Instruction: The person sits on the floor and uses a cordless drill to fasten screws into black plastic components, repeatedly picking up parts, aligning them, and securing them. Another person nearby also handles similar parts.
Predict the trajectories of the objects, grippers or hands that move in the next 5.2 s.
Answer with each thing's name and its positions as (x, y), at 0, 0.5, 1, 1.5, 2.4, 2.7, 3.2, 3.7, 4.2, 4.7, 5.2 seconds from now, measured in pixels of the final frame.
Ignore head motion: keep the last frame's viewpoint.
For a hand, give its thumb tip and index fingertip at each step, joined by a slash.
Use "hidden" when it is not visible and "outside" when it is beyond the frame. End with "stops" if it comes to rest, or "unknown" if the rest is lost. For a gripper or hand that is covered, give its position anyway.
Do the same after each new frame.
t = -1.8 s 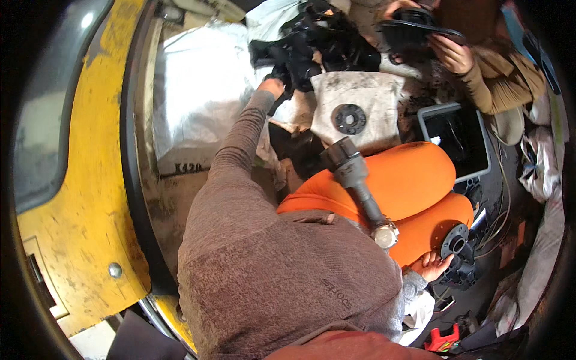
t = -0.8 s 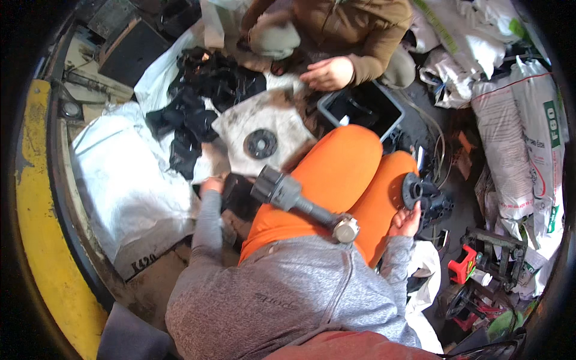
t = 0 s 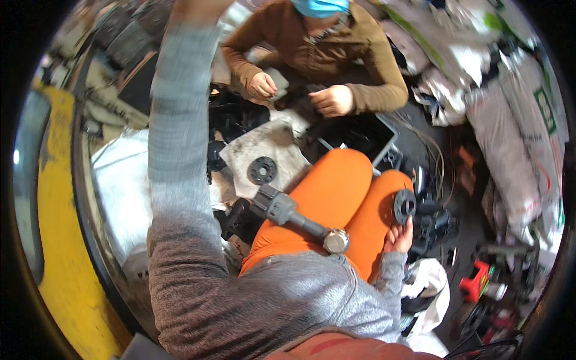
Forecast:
grey cordless drill: (299, 220) (299, 220) (299, 220) (299, 220) (292, 225) (295, 233) stops
black round flange with threaded neck: (404, 207) (404, 215) (402, 220) (404, 216) (406, 221) (403, 213) (399, 211) (358, 213) (374, 212) stops
black round flange with threaded neck: (263, 170) (263, 170) (263, 170) (263, 170) (263, 170) (263, 170) (262, 168) (275, 153) (262, 164) (290, 155) (285, 158)
left hand: outside (328, 152)/(333, 143) (334, 145)/(338, 143) (337, 163)/(349, 153) (305, 240)/(328, 231) (316, 257)/(338, 243) (264, 181)/(261, 168) (265, 153)/(270, 151) (254, 160)/(253, 160) (273, 151)/(278, 148) (273, 156)/(276, 149)
right hand: (411, 218)/(404, 220) (408, 230)/(402, 229) (406, 235)/(401, 229) (406, 230)/(401, 229) (409, 234)/(404, 231) (410, 226)/(403, 224) (409, 223)/(403, 223) (372, 215)/(365, 216) (389, 216)/(383, 223) stops

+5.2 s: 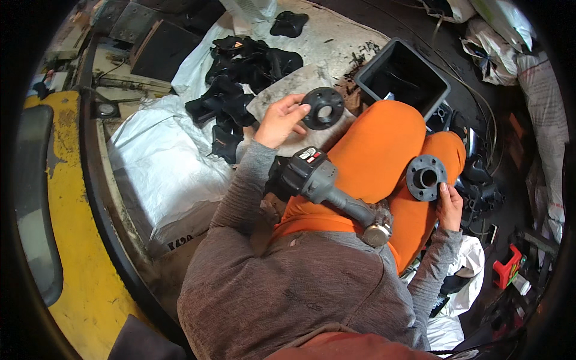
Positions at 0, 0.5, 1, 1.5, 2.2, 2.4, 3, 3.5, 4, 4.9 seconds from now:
grey cordless drill: (337, 198) (337, 198) (337, 198) (337, 198) (337, 198) (334, 196) (332, 170) (338, 170) (343, 202) (369, 221)
black round flange with threaded neck: (426, 177) (412, 184) (414, 184) (415, 184) (415, 184) (415, 184) (415, 184) (415, 184) (415, 186) (441, 192)
black round flange with threaded neck: (322, 108) (344, 101) (447, 238) hidden hidden hidden hidden hidden hidden hidden
left hand: (307, 107)/(310, 98) (330, 96)/(332, 82) (452, 236)/(463, 230) (426, 290)/(438, 286) (363, 200)/(395, 191) (337, 215)/(370, 201) (325, 202)/(342, 163) (326, 196)/(344, 167) (320, 209)/(355, 186) (363, 218)/(383, 178)
right hand: (443, 184)/(435, 188) (423, 186)/(422, 183) (449, 257)/(454, 246) (386, 280)/(392, 279) (438, 217)/(432, 209) (437, 210)/(430, 204) (449, 211)/(439, 199) (452, 212)/(442, 200) (428, 185)/(431, 181) (452, 194)/(441, 189)

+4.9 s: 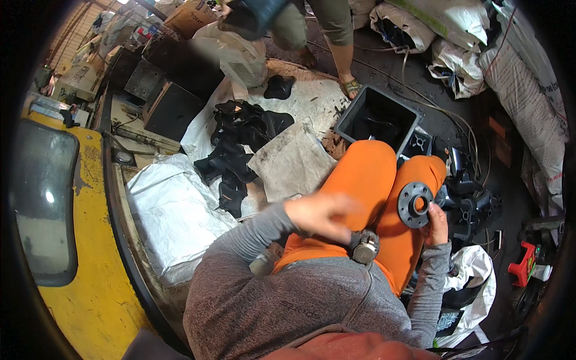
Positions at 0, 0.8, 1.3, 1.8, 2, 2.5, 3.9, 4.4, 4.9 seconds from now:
grey cordless drill: (347, 241) (347, 241) (347, 241) (340, 225) (334, 226) (327, 216) (358, 211) (358, 219) (368, 219)
black round flange with threaded neck: (416, 204) (446, 221) (397, 195) (392, 189) (390, 189) (395, 187) stops
black plastic speaker horn: (252, 13) (375, 161) (397, 192) (393, 186) (392, 187) (403, 185) stops
handful of silver screws: hidden hidden hidden hidden hidden (424, 232) (398, 236) (407, 226) (402, 223)
left hand: (346, 240)/(360, 205) (327, 168)/(336, 156) (350, 196)/(351, 172) (331, 243)/(353, 228) (341, 247)/(364, 227) (299, 245)/(322, 191) (325, 248)/(347, 187) (329, 247)/(343, 201) (338, 246)/(352, 190)
right hand: (431, 205)/(420, 204) (459, 222)/(451, 217) (404, 192)/(399, 205) (396, 187)/(406, 203) (393, 185)/(400, 199) (432, 214)/(423, 193) (402, 213)/(391, 193) (416, 202)/(414, 189) (412, 198)/(409, 186)

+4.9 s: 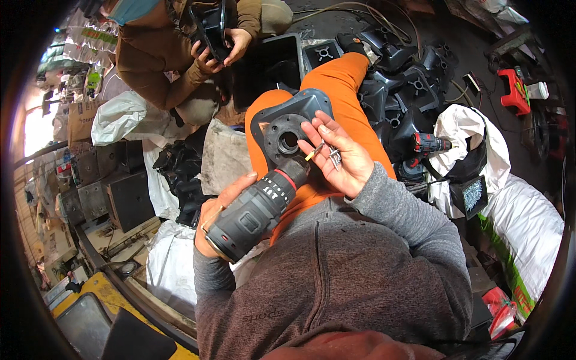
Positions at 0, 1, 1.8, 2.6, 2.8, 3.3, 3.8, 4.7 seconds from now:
grey cordless drill: (256, 209) (258, 220) (244, 214) (209, 207) (207, 187) (192, 155) (191, 153) (207, 157)
handful of silver screws: (335, 157) (332, 155) (324, 149) hidden hidden hidden hidden hidden
left hand: (276, 230)/(250, 176) (259, 219)/(247, 184) (258, 221)/(229, 175) (235, 228)/(203, 172) (228, 215)/(207, 157) (210, 194)/(203, 130) (204, 188)/(195, 142) (210, 187)/(216, 143)
right hand: (324, 126)/(317, 116) (321, 125)/(313, 112) (310, 116)/(302, 108) (339, 116)/(327, 121) (307, 122)/(309, 127) (286, 116)/(297, 123) (277, 116)/(288, 125) (288, 123)/(307, 122)

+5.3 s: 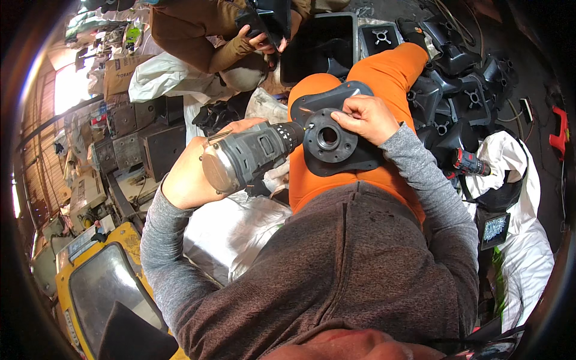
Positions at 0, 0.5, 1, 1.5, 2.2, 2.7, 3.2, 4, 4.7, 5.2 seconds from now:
grey cordless drill: (250, 153) (256, 152) (253, 160) (255, 195) (281, 216) (284, 220) (279, 197) (260, 206) (259, 204) (261, 215)
handful of silver screws: hidden hidden hidden hidden hidden hidden hidden (371, 158) (370, 174) (374, 190)
left hand: (237, 188)/(243, 152) (257, 173)/(272, 121) (255, 184)/(264, 136) (262, 211)/(257, 151) (285, 205)/(262, 148) (284, 212)/(250, 155) (287, 200)/(250, 145) (270, 216)/(257, 172) (265, 215)/(261, 173) (264, 230)/(264, 189)
right hand: (334, 118)/(354, 120) (333, 117)/(356, 120) (334, 117)/(355, 117) (313, 220)/(290, 173) (320, 225)/(289, 192) (325, 221)/(311, 192) (308, 197)/(291, 167) (375, 118)/(340, 118) (358, 143)/(335, 146) (352, 173)/(342, 172)

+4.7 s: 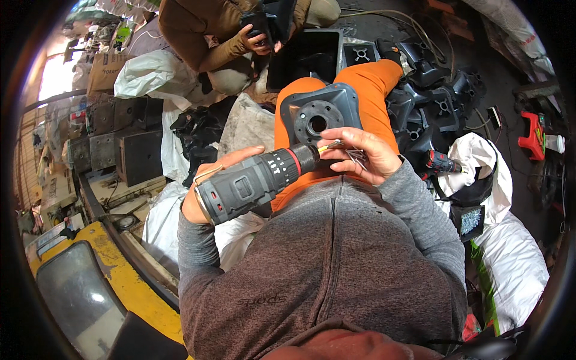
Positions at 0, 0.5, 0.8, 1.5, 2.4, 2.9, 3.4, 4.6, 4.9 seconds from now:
grey cordless drill: (252, 183) (253, 195) (262, 212) (259, 200) (255, 138) (265, 133) (272, 128) (262, 128) (259, 135)
black round flange with threaded neck: (319, 123) (319, 123) (319, 123) (319, 123) (318, 126) (321, 129) (321, 128) (321, 133) (334, 128)
handful of silver screws: (356, 157) (359, 175) (360, 181) hidden hidden hidden hidden hidden hidden
left hand: (256, 196)/(256, 150) (254, 213)/(258, 168) (259, 218)/(269, 183) (259, 210)/(261, 175) (257, 155)/(268, 120) (263, 149)/(277, 110) (268, 148)/(282, 109) (257, 148)/(278, 113) (249, 157)/(274, 117)
right hand: (346, 128)/(323, 134) (339, 159)/(328, 160) (339, 167)/(333, 174) (336, 159)/(326, 160) (333, 113)/(328, 110) (335, 116)/(328, 113) (332, 116)/(327, 113) (334, 121)/(325, 118) (336, 111)/(326, 113)

